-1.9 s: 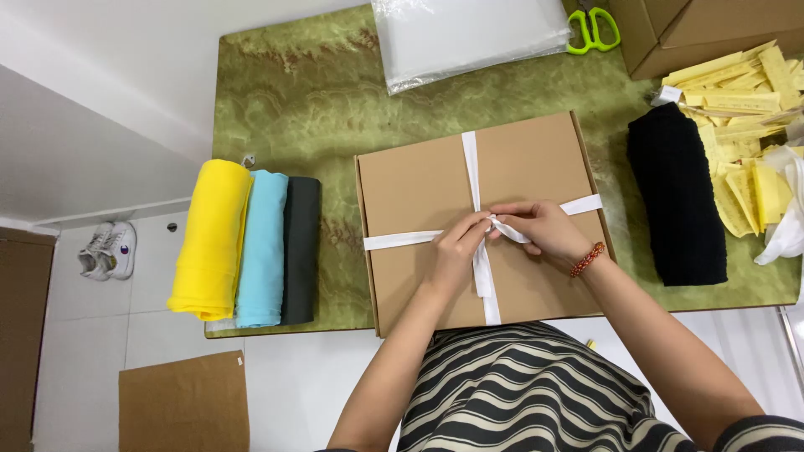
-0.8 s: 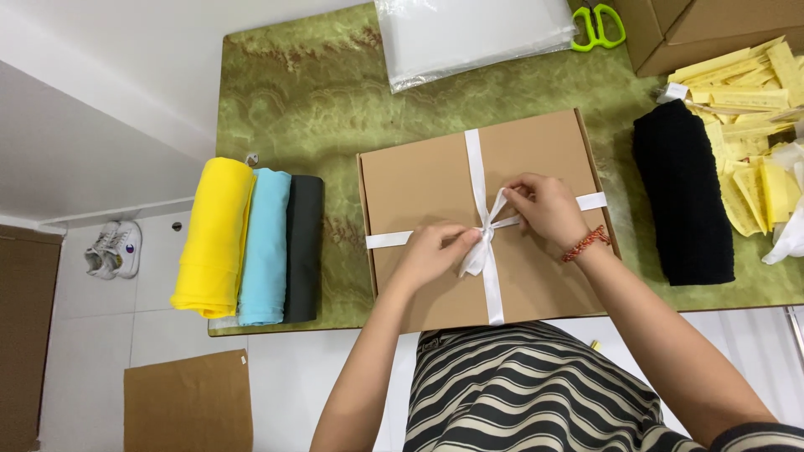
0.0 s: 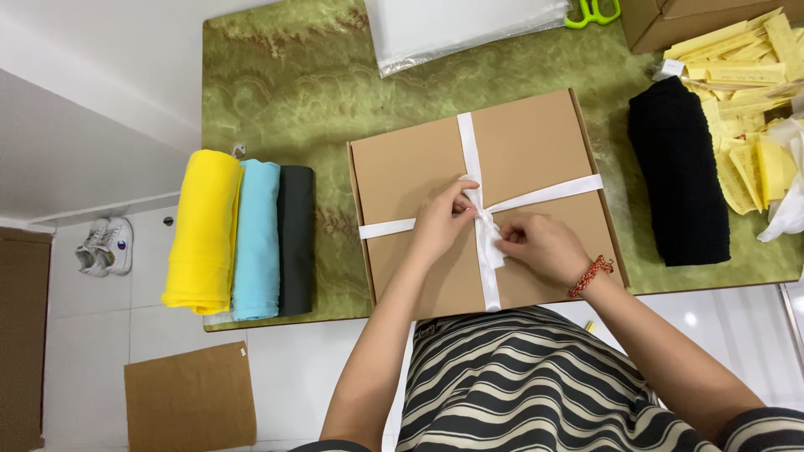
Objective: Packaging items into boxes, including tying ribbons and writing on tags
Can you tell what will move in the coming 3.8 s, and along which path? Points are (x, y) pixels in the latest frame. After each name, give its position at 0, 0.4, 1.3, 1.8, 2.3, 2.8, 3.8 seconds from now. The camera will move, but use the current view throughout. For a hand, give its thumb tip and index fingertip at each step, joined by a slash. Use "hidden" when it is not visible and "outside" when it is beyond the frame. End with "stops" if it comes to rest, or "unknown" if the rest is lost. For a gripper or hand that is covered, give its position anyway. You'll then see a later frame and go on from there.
left hand: (474, 214)/(478, 187) (472, 226)/(470, 216) (437, 256)/(432, 253) (460, 218)/(446, 185) (466, 214)/(462, 198) (460, 205)/(460, 207) (456, 194)/(451, 183)
right hand: (498, 249)/(505, 244) (509, 195)/(509, 183) (482, 220)/(477, 206) (496, 203)/(501, 192) (498, 192)/(497, 197) (507, 188)/(506, 191) (542, 179)/(545, 165)

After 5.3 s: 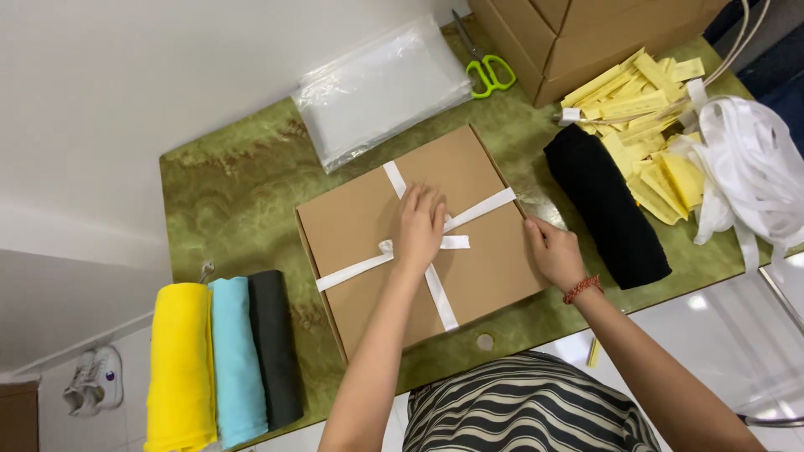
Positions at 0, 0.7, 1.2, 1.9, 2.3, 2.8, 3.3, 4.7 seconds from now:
brown cardboard box with ribbon: (421, 241) (401, 248) stops
single yellow paper tag: hidden hidden (655, 180) (640, 178) (598, 207) (553, 212) (549, 219) (533, 209)
orange pencil with pink eraser: hidden hidden hidden hidden (639, 199) (639, 199) (639, 199) (651, 212)
small stack of yellow tags: (678, 180) (678, 180) (678, 180) (678, 180) (678, 180) (668, 181) (672, 153) (675, 179)
left hand: (442, 206)/(437, 191) (566, 232)/(557, 226) (562, 229)/(557, 224) (582, 192)/(578, 186) (583, 207)/(587, 181) (544, 210)/(536, 198) (539, 210)/(531, 202) (512, 220)/(517, 201)
right hand: (529, 223)/(524, 218) (649, 200)/(633, 208) (648, 198)/(645, 205) (656, 200)/(663, 181) (635, 222)/(623, 233) (645, 209)/(663, 207) (688, 174)/(700, 170) (635, 237)/(632, 232)

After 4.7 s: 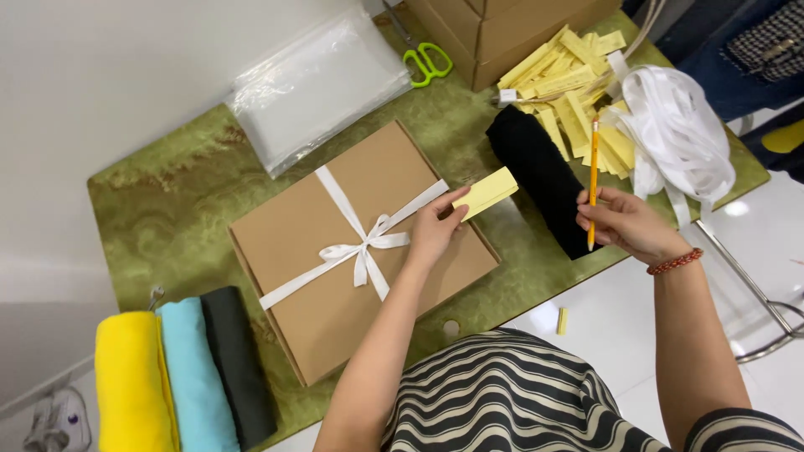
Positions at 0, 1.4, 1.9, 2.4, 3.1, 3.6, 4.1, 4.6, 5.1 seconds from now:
single yellow paper tag: (485, 193) (420, 259) stops
orange pencil with pink eraser: (593, 183) (458, 198) (438, 219) (430, 223) (429, 226) (431, 226) (431, 222) stops
left hand: (466, 206)/(469, 187) (400, 275)/(382, 262) (405, 281)/(373, 264) (408, 283)/(359, 260) stops
right hand: (582, 209)/(579, 205) (417, 227)/(418, 222) (405, 247)/(412, 250) (399, 254)/(409, 255) (400, 254)/(410, 255) (402, 253)/(411, 255) (404, 249)/(414, 253) stops

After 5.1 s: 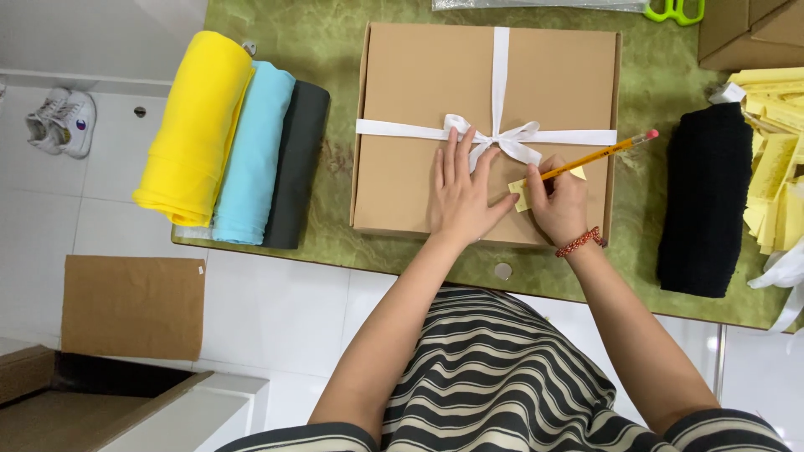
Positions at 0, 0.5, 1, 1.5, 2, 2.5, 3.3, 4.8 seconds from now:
orange pencil with pink eraser: (590, 158) (593, 160) (638, 162) (608, 156) (602, 157) (610, 155) (612, 157) (616, 151)
left hand: (516, 198)/(495, 150) (517, 198)/(494, 149) (516, 198)/(506, 170) (517, 197)/(507, 181) stops
right hand: (532, 167)/(537, 177) (537, 165)/(543, 177) (561, 153)/(561, 155) (543, 165)/(546, 172) (544, 166)/(548, 175) (546, 163)/(549, 173) (550, 162)/(552, 169) (557, 160)/(559, 168)

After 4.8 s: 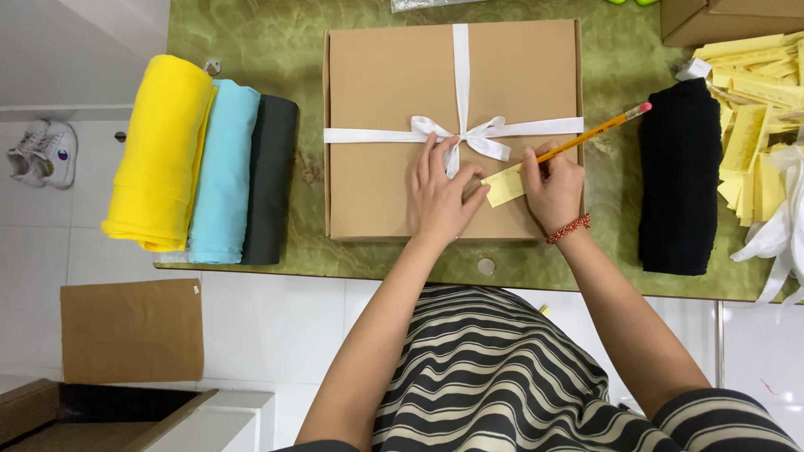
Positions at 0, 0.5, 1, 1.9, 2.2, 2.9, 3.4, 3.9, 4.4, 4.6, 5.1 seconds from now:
orange pencil with pink eraser: (585, 136) (588, 139) (602, 131) (603, 133) (603, 132) (612, 136) (610, 133) (616, 132) (637, 141) (608, 153) (561, 150)
right hand: (528, 150)/(531, 158) (527, 150)/(533, 156) (541, 146)/(545, 152) (543, 146)/(546, 151) (544, 145)/(547, 150) (548, 140)/(551, 147) (550, 141)/(554, 148) (555, 137)/(558, 148) (570, 135)/(565, 147) (539, 151)/(539, 158) (501, 168)/(505, 174)

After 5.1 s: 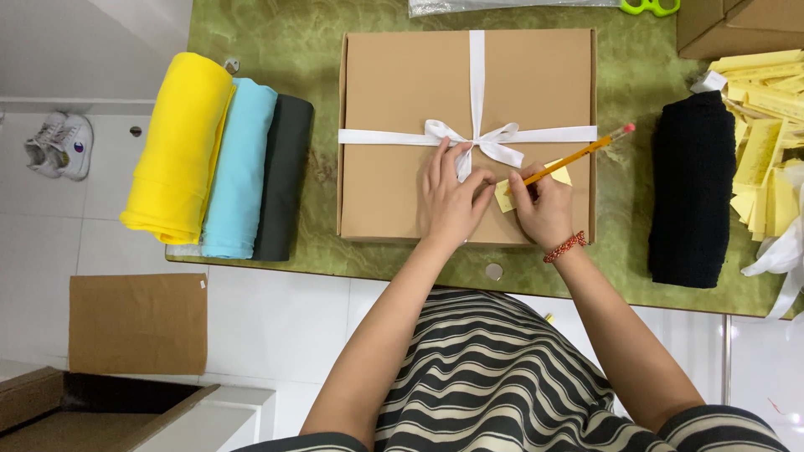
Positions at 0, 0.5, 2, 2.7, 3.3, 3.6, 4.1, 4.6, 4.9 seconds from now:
orange pencil with pink eraser: (573, 158) (570, 158) (638, 171) (646, 183) (590, 165) (610, 166) (579, 170) (580, 164) (581, 164)
right hand: (513, 174)/(516, 180) (513, 174)/(517, 180) (568, 151)/(563, 153) (573, 153)/(573, 150) (527, 174)/(531, 179) (546, 167)/(547, 174) (521, 177)/(525, 182) stops

